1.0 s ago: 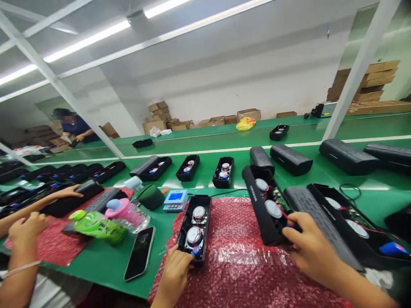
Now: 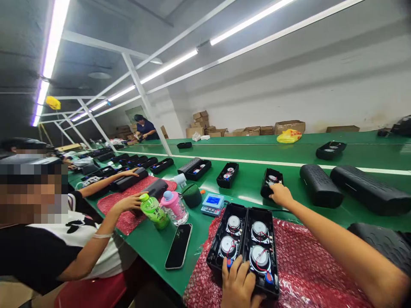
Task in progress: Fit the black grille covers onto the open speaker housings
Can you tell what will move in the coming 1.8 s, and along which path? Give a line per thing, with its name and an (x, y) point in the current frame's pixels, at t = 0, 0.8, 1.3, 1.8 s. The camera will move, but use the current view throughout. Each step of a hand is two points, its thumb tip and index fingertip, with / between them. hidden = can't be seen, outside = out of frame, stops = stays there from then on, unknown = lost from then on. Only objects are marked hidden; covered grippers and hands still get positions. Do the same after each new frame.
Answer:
open black speaker housing: (272, 184) (301, 250) stops
black grille cover: (385, 248) outside (405, 277) (381, 266)
right hand: (268, 193)/(269, 189) (400, 279)/(394, 262) outside/(402, 294) outside/(408, 276)

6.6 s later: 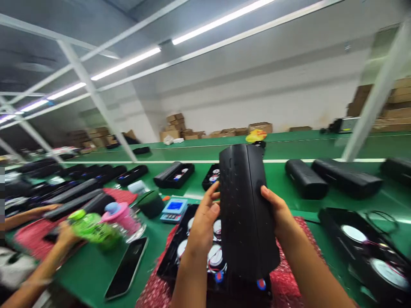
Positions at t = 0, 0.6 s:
right hand: (262, 182)/(241, 187) (259, 189)/(236, 196)

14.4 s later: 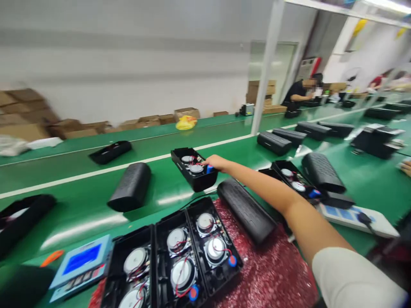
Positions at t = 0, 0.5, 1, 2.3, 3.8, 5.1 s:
open black speaker housing: (194, 168) (295, 168) (296, 174) stops
black grille cover: hidden hidden outside outside (178, 263) (180, 255)
right hand: (214, 160)/(217, 161) (302, 168)/(304, 170) (299, 185)/(297, 172) unknown

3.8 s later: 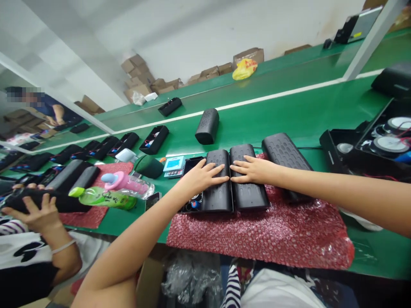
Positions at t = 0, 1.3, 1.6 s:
left hand: (213, 181)/(228, 179) (223, 211)/(230, 194) (216, 209)/(227, 195)
right hand: (243, 178)/(232, 180) (282, 163)/(291, 144) (282, 164)/(292, 145)

